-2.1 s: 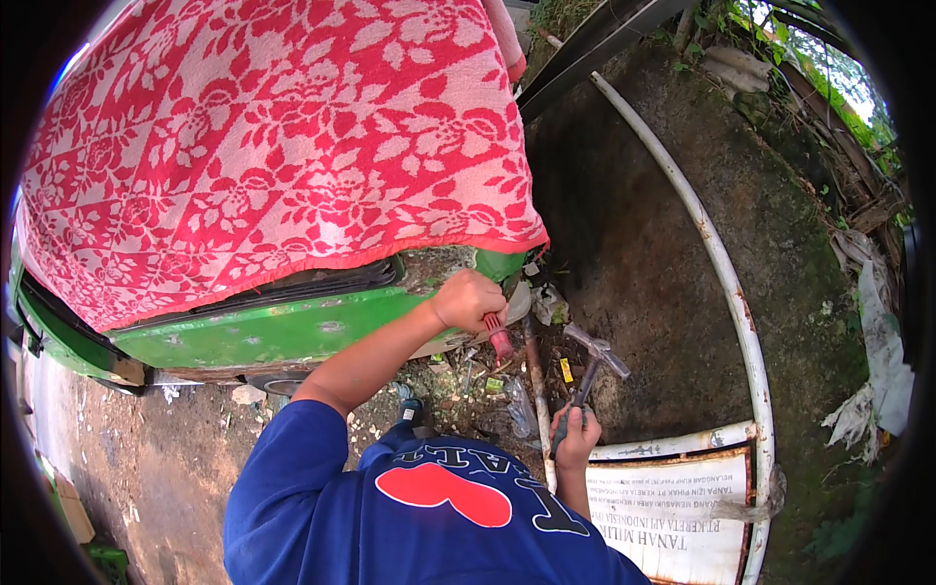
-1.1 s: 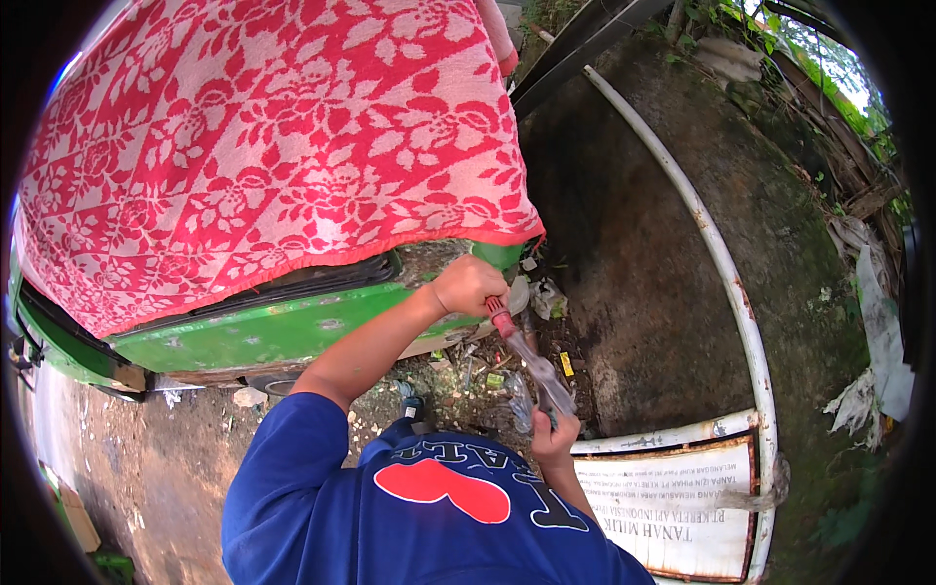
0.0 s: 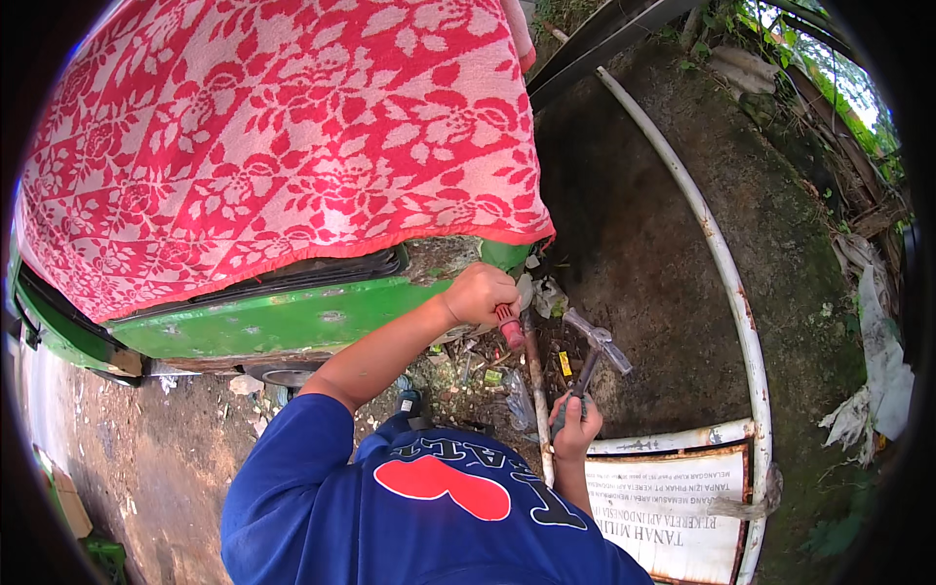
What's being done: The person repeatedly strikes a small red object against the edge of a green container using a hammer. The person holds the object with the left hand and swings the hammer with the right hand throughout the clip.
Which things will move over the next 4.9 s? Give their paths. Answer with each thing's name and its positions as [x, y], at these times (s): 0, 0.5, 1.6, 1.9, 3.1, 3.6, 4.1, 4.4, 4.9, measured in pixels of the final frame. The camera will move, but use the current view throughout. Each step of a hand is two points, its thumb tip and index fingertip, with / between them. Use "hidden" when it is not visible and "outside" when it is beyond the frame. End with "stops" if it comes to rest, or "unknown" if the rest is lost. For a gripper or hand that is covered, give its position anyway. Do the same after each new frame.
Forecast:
red-handled screwdriver: [506, 320] [480, 316] [403, 298] [415, 278] [553, 295] [559, 289] [559, 283] [555, 283] [550, 290]
metal hammer with dark grip: [584, 379] [578, 378] [570, 374] [567, 373] [605, 380] [609, 378] [607, 362] [589, 358] [615, 367]
left hand: [512, 309]/[505, 304] [501, 294]/[484, 293] [441, 268]/[443, 266] [449, 263]/[449, 269] [545, 294]/[543, 283] [548, 292]/[541, 280] [546, 286]/[540, 275] [540, 283]/[536, 275] [539, 290]/[536, 282]

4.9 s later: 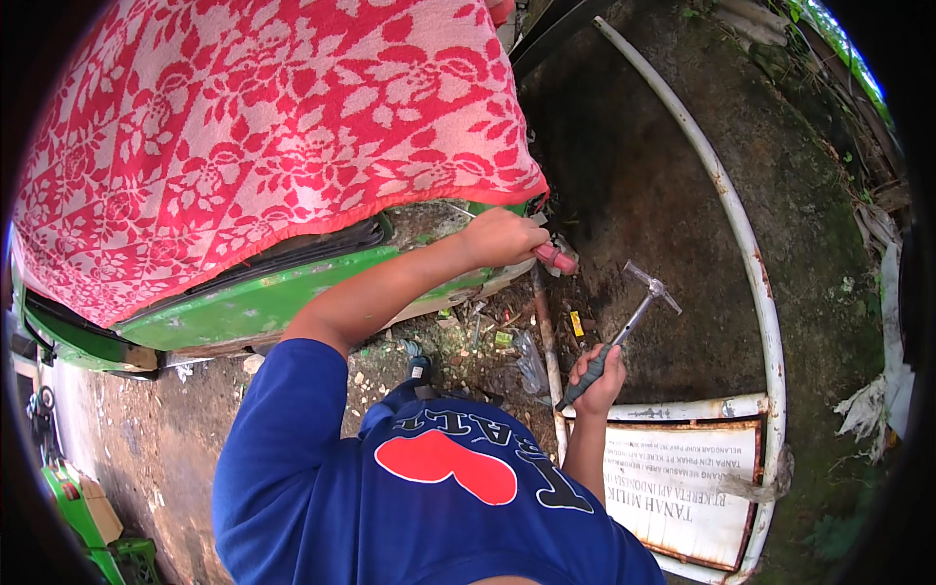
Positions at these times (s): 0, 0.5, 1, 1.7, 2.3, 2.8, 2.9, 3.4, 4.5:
red-handled screwdriver: [547, 253] [556, 253] [553, 248] [546, 268] [547, 264] [549, 256] [550, 255] [553, 253] [528, 270]
metal hammer with dark grip: [620, 336] [618, 341] [592, 335] [610, 339] [608, 345] [610, 346] [601, 339] [619, 346] [598, 313]
right hand: [619, 346]/[593, 356] [616, 355]/[591, 362] [597, 347]/[573, 359] [609, 351]/[583, 362] [603, 360]/[577, 369] [596, 362]/[570, 369] [585, 352]/[563, 362] [598, 353]/[574, 362] [598, 326]/[574, 341]

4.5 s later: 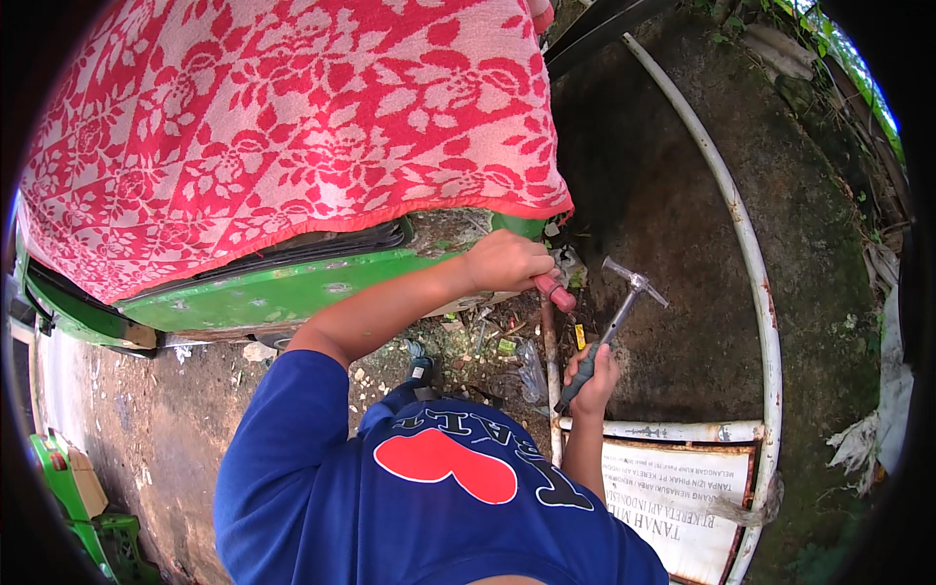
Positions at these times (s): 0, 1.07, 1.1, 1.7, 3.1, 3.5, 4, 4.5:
red-handled screwdriver: [547, 285] [562, 274] [565, 270] [555, 266] [538, 296] [551, 280] [553, 273] [557, 270]
metal hammer with dark grip: [610, 332] [621, 364] [623, 365] [591, 348] [565, 358] [603, 374] [602, 370] [610, 367]
left hand: [551, 280]/[533, 269] [547, 269]/[551, 263] [550, 266]/[554, 260] [542, 265]/[546, 256] [527, 283]/[525, 275] [536, 275]/[531, 267] [540, 270]/[537, 261] [541, 267]/[539, 258]
right hand: [609, 345]/[584, 357] [608, 377]/[577, 382] [614, 380]/[582, 384] [589, 361]/[564, 372] [564, 376]/[541, 389] [595, 389]/[566, 391] [594, 385]/[563, 386] [595, 374]/[566, 378]

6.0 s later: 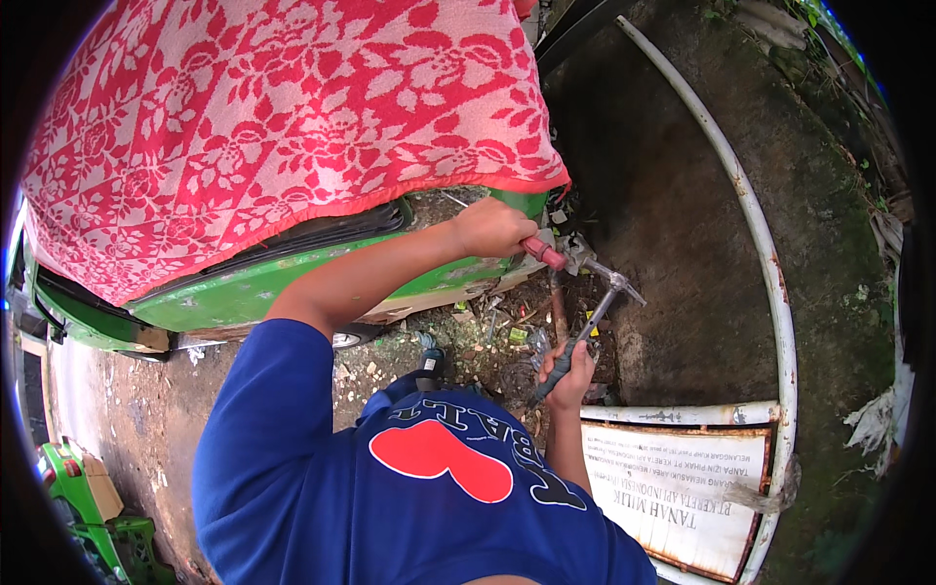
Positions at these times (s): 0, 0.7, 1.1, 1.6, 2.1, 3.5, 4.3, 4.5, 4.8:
red-handled screwdriver: [537, 247] [538, 272] [544, 263] [545, 248] [545, 249] [538, 228] [527, 257] [506, 263] [470, 266]
metal hammer with dark grip: [589, 328] [593, 332] [577, 334] [584, 337] [581, 335] [592, 326] [605, 326] [605, 328] [609, 339]
left hand: [522, 247]/[525, 239] [524, 265]/[521, 256] [527, 260]/[527, 252] [533, 247]/[537, 240] [530, 250]/[534, 244] [521, 231]/[520, 225] [523, 254]/[527, 246] [513, 256]/[501, 248] [491, 252]/[460, 248]
right hand: [587, 342]/[559, 354] [593, 345]/[566, 358] [576, 350]/[551, 363] [585, 356]/[555, 363] [578, 351]/[550, 362] [592, 336]/[567, 347] [602, 340]/[576, 354] [605, 343]/[579, 357] [608, 353]/[582, 368]

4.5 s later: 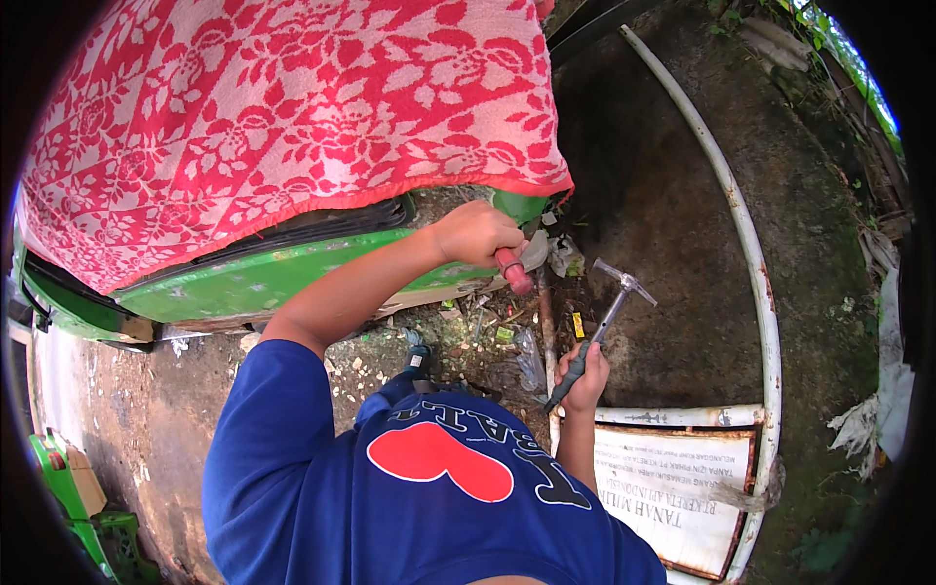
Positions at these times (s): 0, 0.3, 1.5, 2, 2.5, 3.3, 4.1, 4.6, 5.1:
red-handled screwdriver: [509, 263] [474, 265] [499, 284] [499, 276] [504, 284] [508, 289] [513, 275] [527, 264] [514, 271]
metal hammer with dark grip: [601, 329] [605, 340] [603, 346] [597, 335] [592, 330] [590, 334] [568, 358] [578, 343] [583, 344]
left hand: [516, 257]/[505, 248] [495, 252]/[465, 246] [521, 276]/[490, 273] [517, 264]/[492, 263] [516, 274]/[497, 268] [507, 287]/[502, 276] [510, 276]/[510, 269] [521, 271]/[518, 260] [505, 279]/[501, 265]
right hand: [601, 344]/[575, 357] [604, 354]/[578, 368] [593, 360]/[581, 369] [585, 350]/[574, 361] [580, 347]/[570, 356] [581, 350]/[571, 359] [563, 376]/[555, 377] [574, 363]/[565, 369] [576, 361]/[563, 370]

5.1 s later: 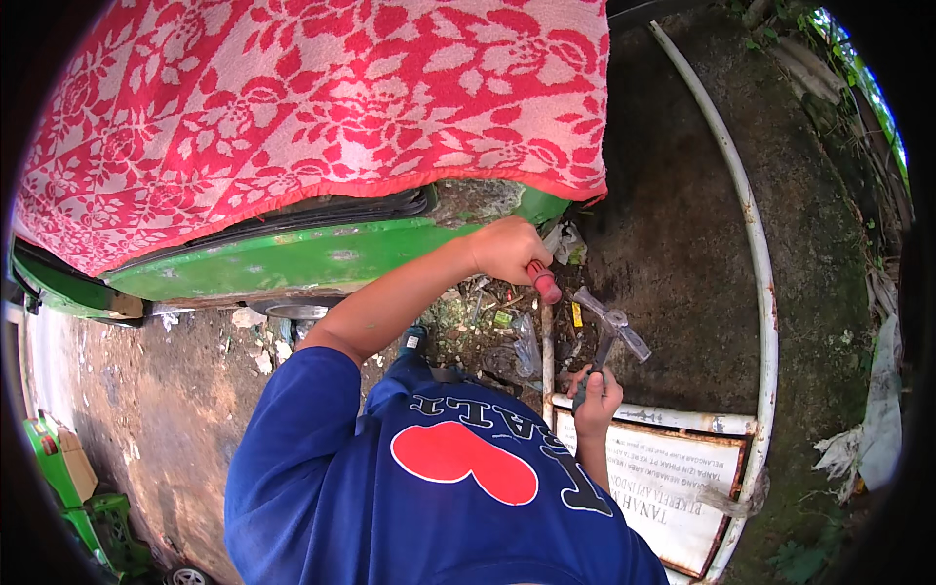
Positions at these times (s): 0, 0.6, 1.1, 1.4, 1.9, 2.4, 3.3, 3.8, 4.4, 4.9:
red-handled screwdriver: [538, 273] [553, 273] [571, 261] [575, 255] [575, 267] [533, 283] [536, 274] [528, 271] [529, 288] [526, 283]
metal hammer with dark grip: [603, 354] [608, 358] [631, 369] [642, 356] [654, 354] [627, 349] [618, 352] [617, 370] [609, 342] [602, 341]
left hand: [528, 281]/[526, 267] [538, 279]/[538, 268] [566, 270]/[558, 261] [566, 266]/[562, 258] [562, 274]/[558, 261] [551, 284]/[524, 267] [555, 257]/[532, 256] [545, 256]/[524, 255] [551, 269]/[526, 268] [547, 261]/[522, 262]
right hand: [596, 372]/[579, 377] [600, 375]/[581, 380] [622, 383]/[598, 387] [626, 369]/[602, 374] [644, 368]/[621, 376] [623, 362]/[598, 375] [614, 371]/[593, 383] [609, 386]/[588, 381] [601, 366]/[585, 370] [595, 365]/[580, 371]

